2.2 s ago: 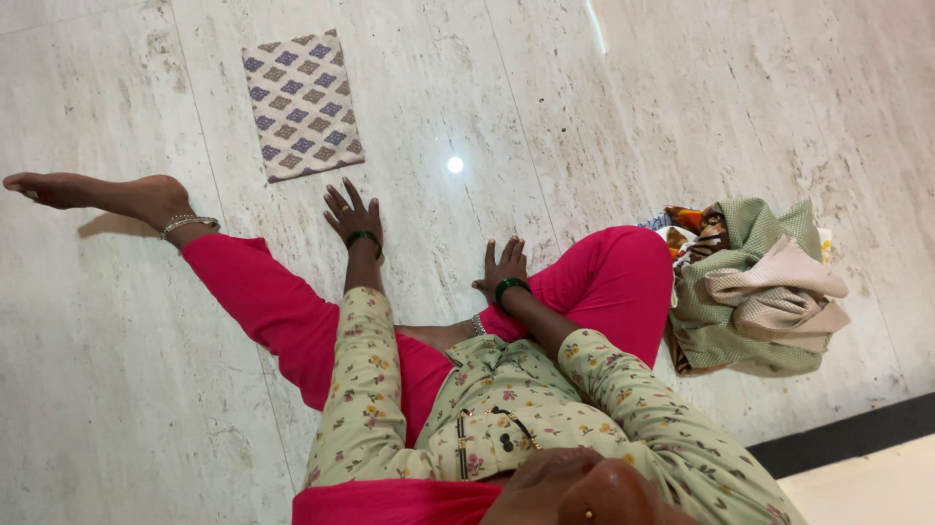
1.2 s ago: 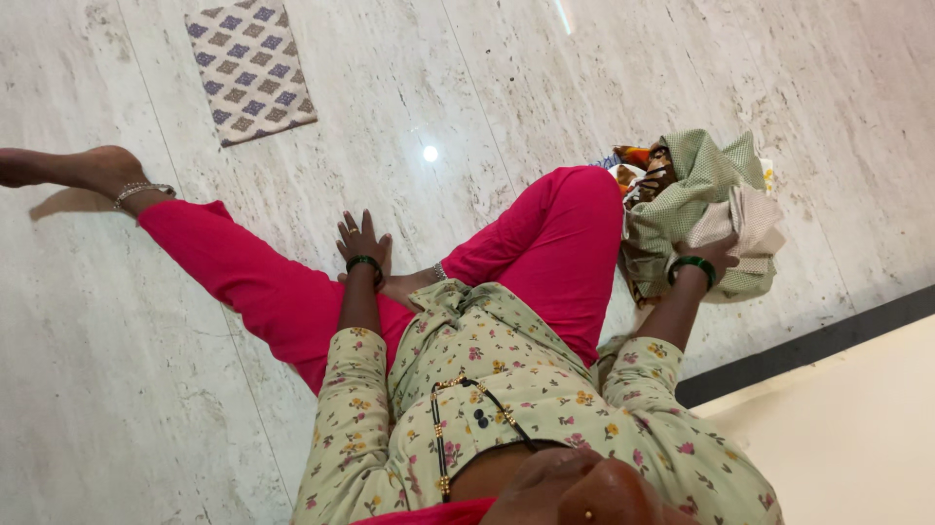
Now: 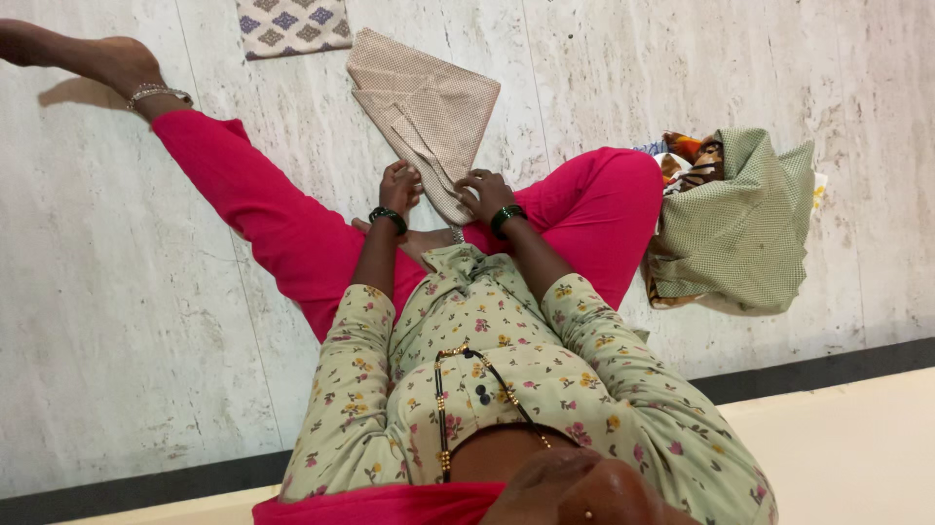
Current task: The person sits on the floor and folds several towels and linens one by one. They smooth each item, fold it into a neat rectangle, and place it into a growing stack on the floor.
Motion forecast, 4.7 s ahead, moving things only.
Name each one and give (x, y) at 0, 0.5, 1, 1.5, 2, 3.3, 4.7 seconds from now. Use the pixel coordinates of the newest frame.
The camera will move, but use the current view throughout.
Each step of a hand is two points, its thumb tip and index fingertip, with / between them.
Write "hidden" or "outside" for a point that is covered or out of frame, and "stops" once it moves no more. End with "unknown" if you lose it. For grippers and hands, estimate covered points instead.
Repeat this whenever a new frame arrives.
beige checked towel: (430, 117) (435, 127) (428, 134) (430, 133) (436, 136) (443, 143) (433, 140)
left hand: (415, 164)/(409, 157) (429, 172)/(430, 164) (378, 153)/(369, 138) (363, 156)/(366, 148) (340, 155)/(346, 147) (275, 174)/(249, 165) (270, 175)/(251, 162)
right hand: (461, 195)/(459, 184) (464, 190)/(451, 192) (485, 169)/(476, 166) (448, 197)/(440, 169) (496, 166)/(479, 152) (587, 93)/(591, 82) (534, 90)/(534, 53)

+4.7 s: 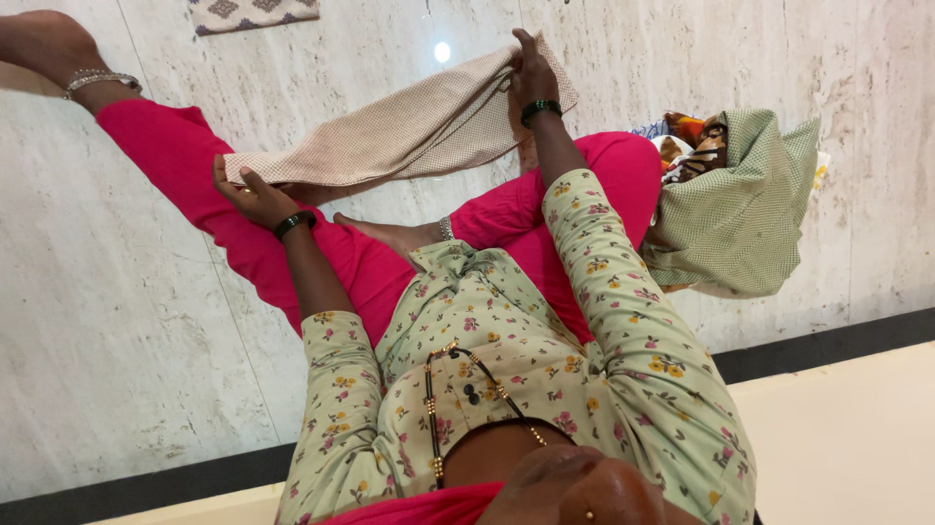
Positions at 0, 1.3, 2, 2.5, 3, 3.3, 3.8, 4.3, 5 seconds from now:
beige checked towel: (412, 127) (452, 32) (440, 39) (463, 38) (463, 38) (463, 38) (463, 38) (475, 57) (470, 79)
left hand: (239, 172)/(218, 158) (224, 19)/(233, 3) (327, 165)/(313, 137) (349, 157)/(326, 132) (388, 112)/(362, 85) (373, 99)/(342, 74) (372, 100)/(347, 93) (432, 97)/(411, 58) (373, 81)/(343, 44)
right hand: (518, 67)/(516, 27) outside (602, 54)/(598, 58) (558, 75)/(587, 68) (406, 116)/(412, 79) (486, 54)/(510, 20) (591, 23)/(630, 20) (438, 80)/(438, 36) (563, 0)/outside

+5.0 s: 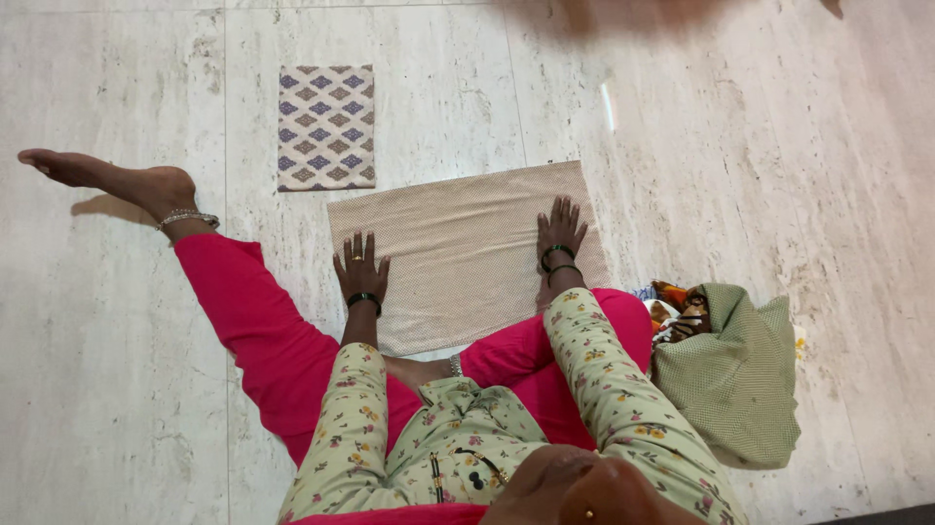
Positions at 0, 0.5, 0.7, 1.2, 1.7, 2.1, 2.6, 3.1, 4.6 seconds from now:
beige checked towel: (467, 258) (464, 262) (463, 266) (460, 279) (455, 259) (447, 228) (442, 243) (448, 225) (439, 259)
left hand: (389, 255)/(370, 228) (374, 269)/(363, 256) (383, 280)/(369, 257) (380, 295)/(372, 295) (354, 216)/(356, 228) (330, 225)/(334, 210) (330, 270)/(305, 285) (302, 225)/(306, 222) (342, 304)/(323, 299)
right hand: (539, 210)/(560, 191) (552, 229)/(554, 215) (550, 234)/(548, 209) (544, 265)/(549, 251) (544, 230)/(553, 228) (558, 207)/(550, 190) (554, 240)/(559, 240) (571, 193)/(571, 191) (552, 251)/(557, 255)

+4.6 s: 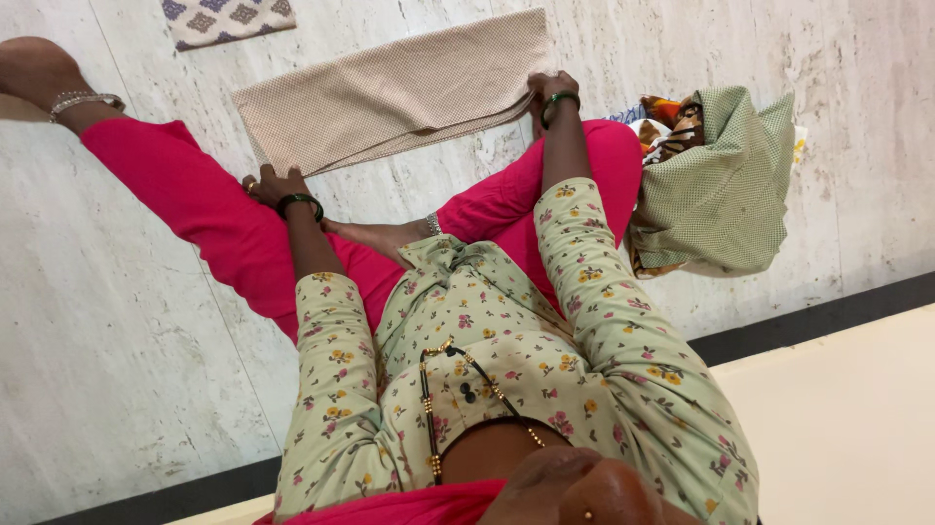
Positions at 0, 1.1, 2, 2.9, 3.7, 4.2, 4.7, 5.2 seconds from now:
beige checked towel: (397, 95) (410, 111) (415, 108) (412, 106) (390, 3) (412, 63) (414, 74) (414, 73)
left hand: (293, 170)/(269, 167) (220, 152)/(218, 150) (229, 144)/(233, 154) (233, 140)/(230, 152) (177, 43)/(178, 47) (287, 136)/(280, 141) (283, 157)/(266, 149) (357, 93)/(323, 59)
right hand: (539, 66)/(547, 70) (578, 44)/(578, 48) (585, 38)/(585, 40) (561, 51)/(568, 39) outside (568, 49)/(567, 47) (584, 39)/(586, 33) (371, 109)/(364, 65)

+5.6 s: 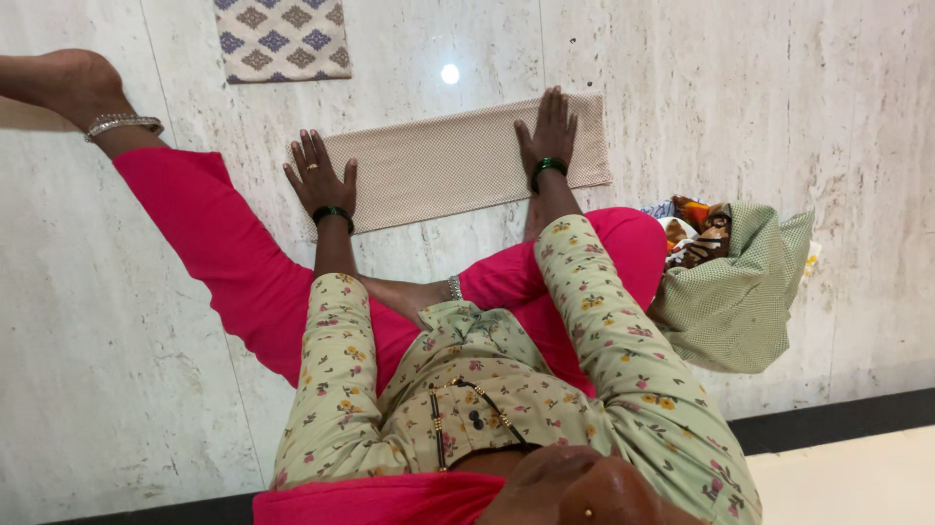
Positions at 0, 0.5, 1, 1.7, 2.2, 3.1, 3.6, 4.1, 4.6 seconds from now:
beige checked towel: (453, 162) (453, 162) (449, 198) (426, 196) (428, 195) (451, 161) (441, 171) (443, 183) (446, 202)
left hand: (354, 163)/(311, 134) (354, 171)/(311, 150) (361, 204)/(321, 183) (466, 198)/(477, 186) (435, 164)/(435, 164) (408, 160)/(421, 154) (394, 166)/(383, 149) (377, 158)/(373, 151) (393, 178)/(385, 177)
right hand: (516, 122)/(552, 89) (530, 133)/(569, 107) (555, 175)/(588, 171) (475, 200)/(482, 181) (451, 260)/(445, 243) (469, 182)/(499, 182) (460, 208)/(474, 200) (465, 238)/(470, 215) (450, 250)/(455, 253)

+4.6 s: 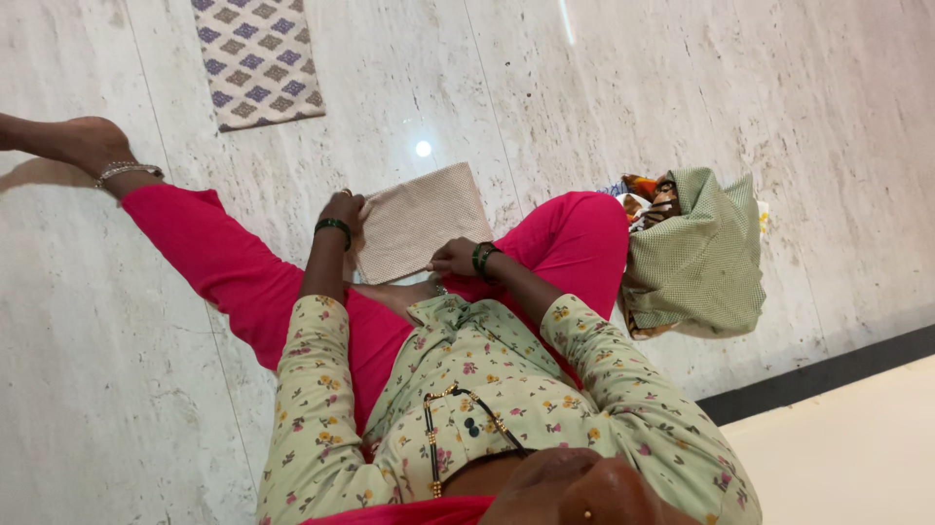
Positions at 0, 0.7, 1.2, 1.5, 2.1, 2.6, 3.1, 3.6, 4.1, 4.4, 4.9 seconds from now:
beige checked towel: (422, 222) (436, 212) (425, 222) (405, 220) (400, 226) (428, 178) (430, 188) (492, 222) (441, 226) (414, 146) (407, 172)
left hand: (369, 207)/(361, 207) (405, 222)/(404, 207) (409, 221)/(404, 220) (373, 204)/(366, 205) (332, 211)/(330, 203) (342, 194)/(336, 181) (341, 199)/(338, 193) (427, 295)/(409, 291) (365, 227)/(347, 233) (339, 153)/(334, 149) (371, 223)/(373, 218)
right hand: (433, 268)/(439, 271) (417, 217)/(407, 190) (429, 234)/(412, 213) (461, 205)/(461, 191) (500, 194)/(496, 179) (520, 165)/(519, 150) (522, 170)/(522, 160) (542, 164)/(540, 158) (523, 167)/(521, 157) (496, 111)/(493, 93) (472, 182)/(473, 181)

